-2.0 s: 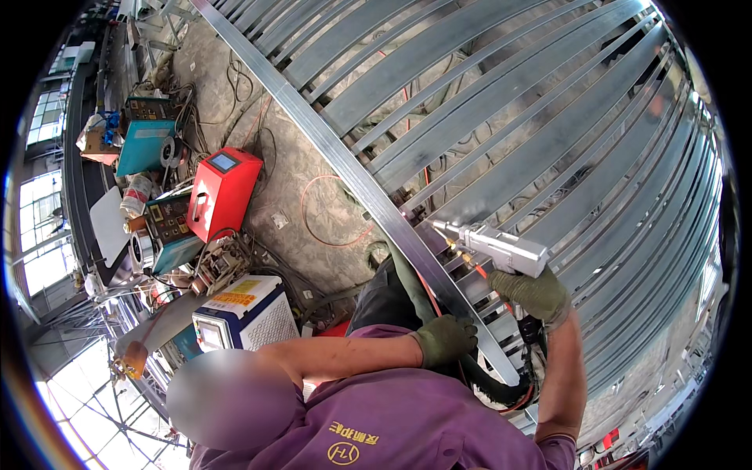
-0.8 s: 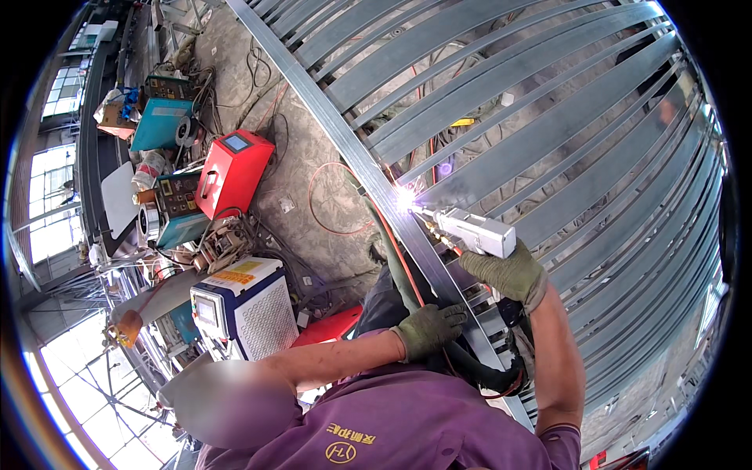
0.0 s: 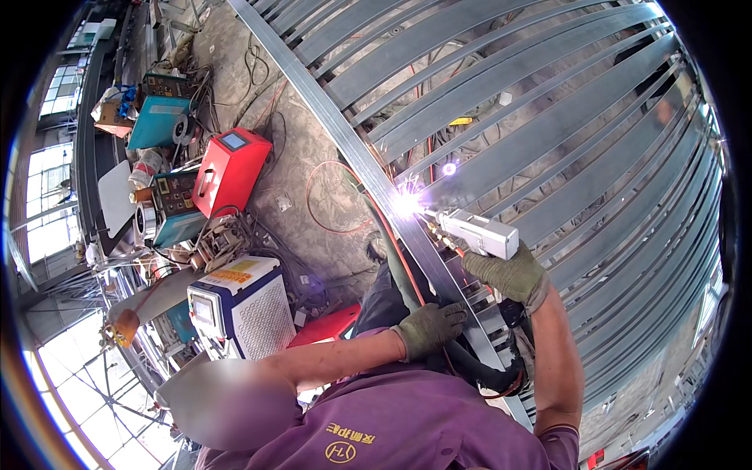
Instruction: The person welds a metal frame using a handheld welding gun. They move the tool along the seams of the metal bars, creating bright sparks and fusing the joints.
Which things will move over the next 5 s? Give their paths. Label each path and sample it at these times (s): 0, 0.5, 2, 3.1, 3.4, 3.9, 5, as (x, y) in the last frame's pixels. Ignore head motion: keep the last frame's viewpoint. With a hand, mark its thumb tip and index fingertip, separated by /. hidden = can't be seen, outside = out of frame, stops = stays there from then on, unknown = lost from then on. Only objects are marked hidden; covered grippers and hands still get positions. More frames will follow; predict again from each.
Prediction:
silver handheld laser welding gun with hose: (478, 233) (480, 235) (484, 239) (487, 244) (487, 245) (488, 247) (490, 251)
right hand: (465, 262)/(469, 235) (466, 263)/(470, 239) (471, 268)/(472, 245) (473, 272)/(476, 247) (474, 274)/(476, 247) (474, 276)/(477, 248) (475, 281)/(479, 251)

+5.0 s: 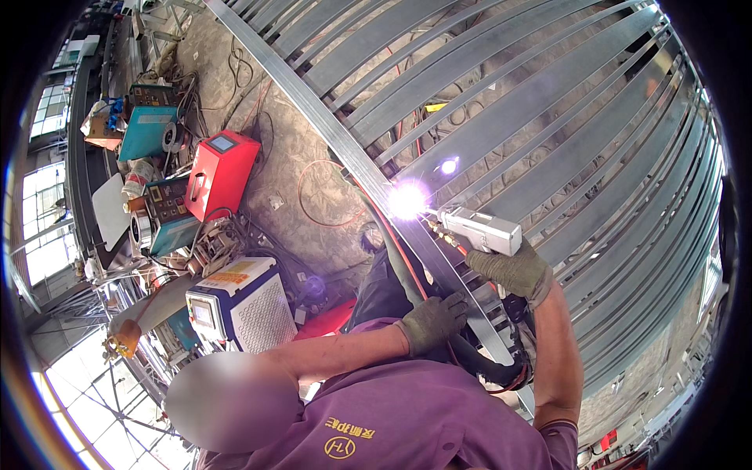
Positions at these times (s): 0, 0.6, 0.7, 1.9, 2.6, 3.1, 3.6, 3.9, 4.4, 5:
silver handheld laser welding gun with hose: (482, 230) (482, 233) (482, 233) (485, 239) (514, 238) (569, 256) (596, 295) (602, 294) (604, 265) (507, 248)
left hand: (449, 328)/(460, 318) (450, 327)/(461, 316) (450, 327)/(461, 317) (450, 328)/(460, 319) (443, 331)/(454, 321) (436, 306)/(445, 298) (430, 293)/(433, 281) (432, 293)/(433, 281) (442, 310)/(448, 298) (457, 341)/(466, 332)
right hand: (468, 262)/(471, 232) (469, 264)/(471, 236) (469, 265)/(471, 237) (471, 269)/(474, 244) (497, 264)/(499, 243) (545, 279)/(552, 253) (574, 304)/(579, 288) (584, 299)/(585, 289) (585, 275)/(583, 268) (497, 276)/(496, 258)

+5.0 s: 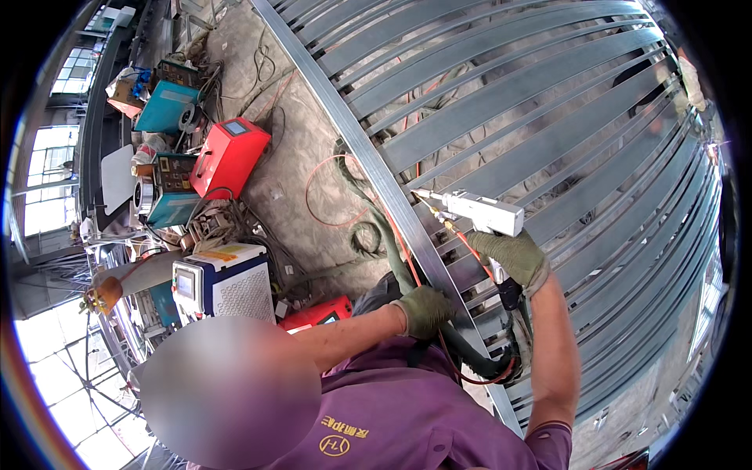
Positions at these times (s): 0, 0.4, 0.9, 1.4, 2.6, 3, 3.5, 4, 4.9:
silver handheld laser welding gun with hose: (483, 213) (475, 210) (472, 210) (470, 210) (471, 216) (472, 219) (472, 220) (476, 222) (481, 231)
right hand: (472, 238)/(472, 225) (462, 236)/(463, 225) (458, 234)/(458, 218) (456, 233)/(456, 217) (456, 240)/(457, 219) (456, 243)/(458, 222) (456, 246)/(458, 226) (461, 249)/(465, 230) (468, 259)/(470, 234)

